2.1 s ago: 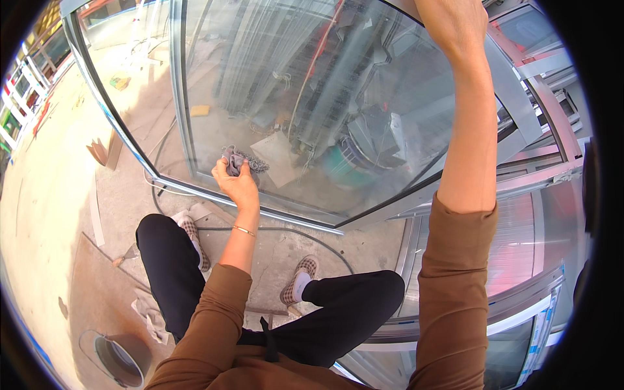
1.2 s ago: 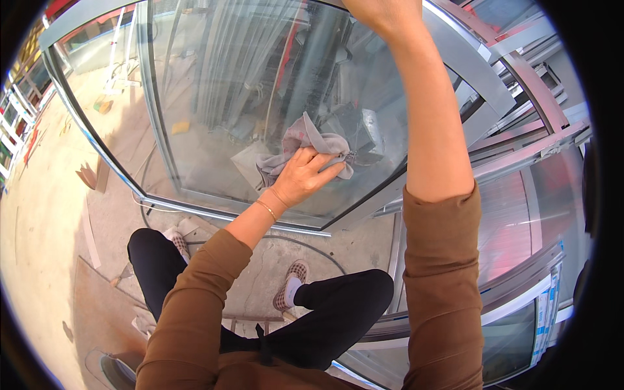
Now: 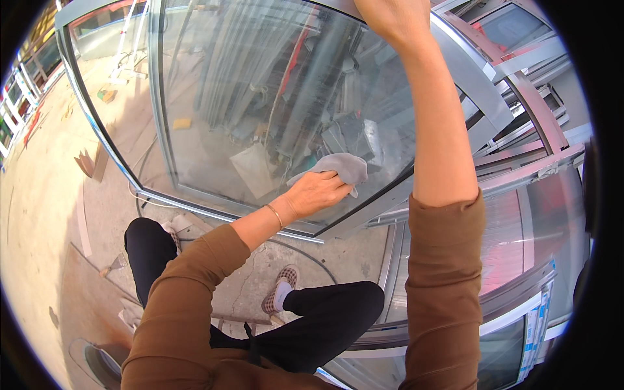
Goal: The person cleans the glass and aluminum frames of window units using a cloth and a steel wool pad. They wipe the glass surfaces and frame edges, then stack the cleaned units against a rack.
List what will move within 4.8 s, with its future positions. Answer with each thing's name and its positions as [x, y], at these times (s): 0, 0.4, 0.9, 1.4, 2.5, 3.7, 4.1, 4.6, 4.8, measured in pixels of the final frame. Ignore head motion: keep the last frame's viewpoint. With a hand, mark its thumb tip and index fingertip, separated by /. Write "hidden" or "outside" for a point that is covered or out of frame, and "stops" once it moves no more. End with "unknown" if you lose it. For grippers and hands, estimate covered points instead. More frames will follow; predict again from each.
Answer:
grey cloth with steel wool pad: [336, 171] [358, 161] [197, 96] [354, 167] [369, 192] [389, 149] [349, 206] [330, 203] [333, 186]
left hand: [337, 189]/[355, 183] [368, 180]/[377, 176] [217, 108]/[215, 76] [364, 174]/[390, 168] [381, 202]/[385, 196] [394, 170]/[411, 165] [363, 213]/[362, 209] [326, 217]/[336, 218] [331, 198]/[343, 199]
right hand: outside outside [483, 61]/[467, 65] [456, 32]/[448, 64] [443, 36]/[435, 32] [436, 26]/[429, 23] [433, 19]/[425, 16] [443, 24]/[434, 20] [442, 23]/[433, 19]

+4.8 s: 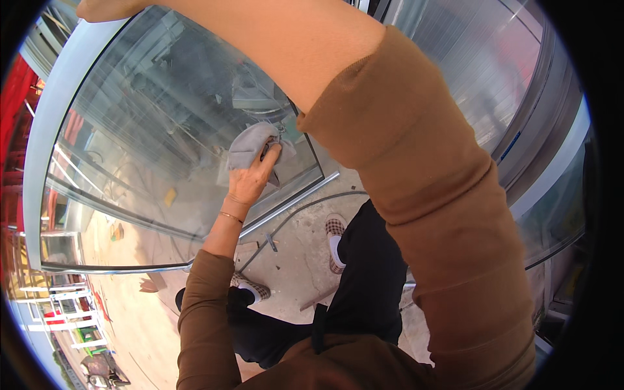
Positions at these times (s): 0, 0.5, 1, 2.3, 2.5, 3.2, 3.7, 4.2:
grey cloth with steel wool pad: [255, 148] [236, 163] [227, 166] [30, 121] [42, 119] [43, 111] [239, 25] [175, 138]
left hand: [265, 158]/[275, 148] [250, 176]/[261, 165] [248, 164]/[250, 156] [16, 125]/[16, 104] [28, 119]/[30, 97] [21, 119]/[24, 89] [40, 106]/[55, 122] [46, 105]/[55, 101]
right hand: [98, 4]/[106, 1] [100, 3]/[107, 2] [106, 5]/[118, 3] outside [101, 1]/outside [12, 111]/[26, 82] [209, 30]/[235, 3] [180, 134]/[152, 136]

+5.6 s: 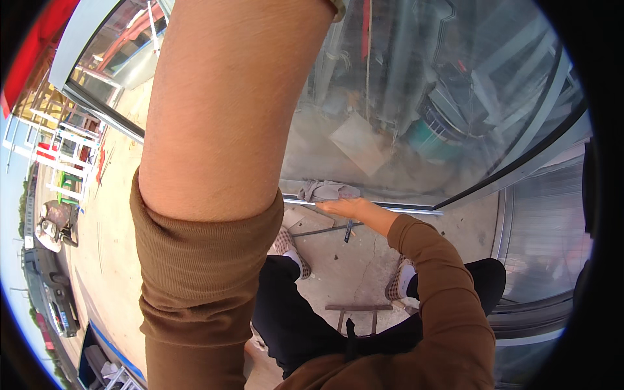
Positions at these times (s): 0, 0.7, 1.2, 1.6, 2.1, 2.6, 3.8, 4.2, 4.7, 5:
grey cloth with steel wool pad: [328, 191] [324, 192] [471, 142] [518, 109] [499, 181] [517, 171] [496, 183] [558, 146] [493, 172] [504, 174]
right hand: [324, 204]/[313, 198] [320, 207]/[315, 206] [473, 121]/[491, 107] [492, 92]/[513, 72] [496, 178]/[508, 174] [510, 161]/[520, 167] [496, 174]/[506, 178] [549, 117]/[565, 115] [482, 166]/[499, 157] [495, 173]/[514, 171]

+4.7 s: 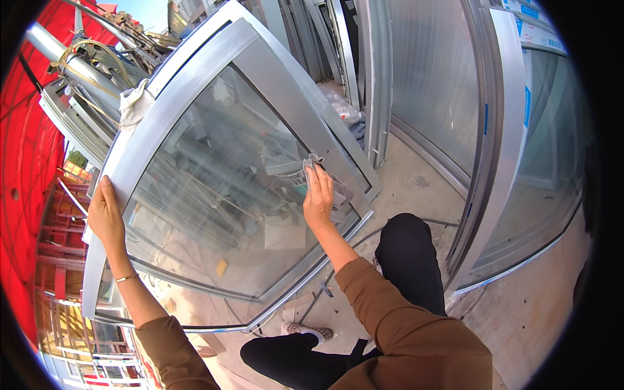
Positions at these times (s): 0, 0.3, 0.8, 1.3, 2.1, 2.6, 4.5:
grey cloth with steel wool pad: [320, 177] [317, 175] [316, 181] [334, 229] [309, 234] [317, 242] [260, 296]
left hand: [104, 178]/[108, 185] [104, 181]/[108, 193] [91, 186]/[97, 191] [83, 191]/[91, 198] [83, 185]/[89, 191] [81, 188]/[79, 185] [99, 190]/[88, 180]
right hand: [311, 184]/[309, 169] [313, 182]/[319, 165] [303, 187]/[312, 171] [343, 215]/[351, 215] [304, 227]/[321, 222] [325, 229]/[333, 224] [262, 277]/[259, 278]

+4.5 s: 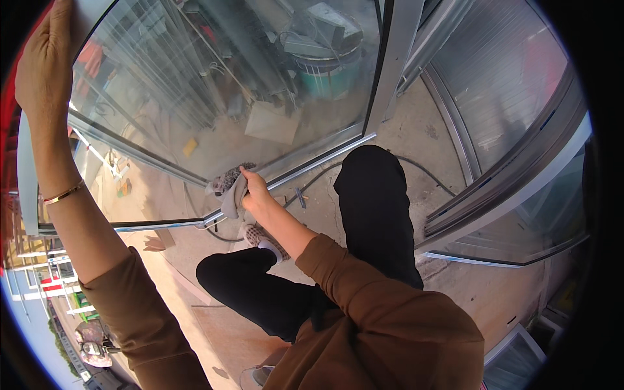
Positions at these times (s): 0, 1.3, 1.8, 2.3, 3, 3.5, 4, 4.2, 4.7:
grey cloth with steel wool pad: [232, 188] [245, 160] [130, 100] [261, 160] [113, 136] [170, 70] [157, 49] [111, 155] [256, 32]
right hand: [240, 165]/[235, 165] [235, 182]/[223, 183] [129, 116]/[117, 122] [258, 179]/[245, 183] [106, 166]/[91, 171] [160, 67]/[128, 77] [152, 75]/[121, 82] [110, 182]/[98, 186] [247, 57]/[213, 65]

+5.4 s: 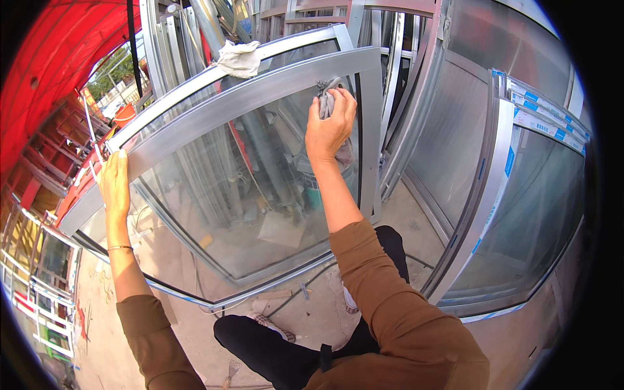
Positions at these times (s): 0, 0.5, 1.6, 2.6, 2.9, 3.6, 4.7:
grey cloth with steel wool pad: [330, 99] [257, 130] [276, 127] [208, 186] [323, 128] [279, 208] [187, 194]
left hand: [121, 154]/[122, 154] [123, 149]/[122, 149] [119, 156]/[122, 153] [116, 159]/[120, 155] [117, 159]/[120, 156] [121, 152]/[124, 151] [135, 144]/[139, 153]
right hand: [322, 102]/[337, 93] [242, 137]/[247, 118] [258, 128]/[265, 112] [192, 174]/[186, 167] [313, 109]/[314, 96] [269, 217]/[253, 215] [181, 196]/[163, 197]

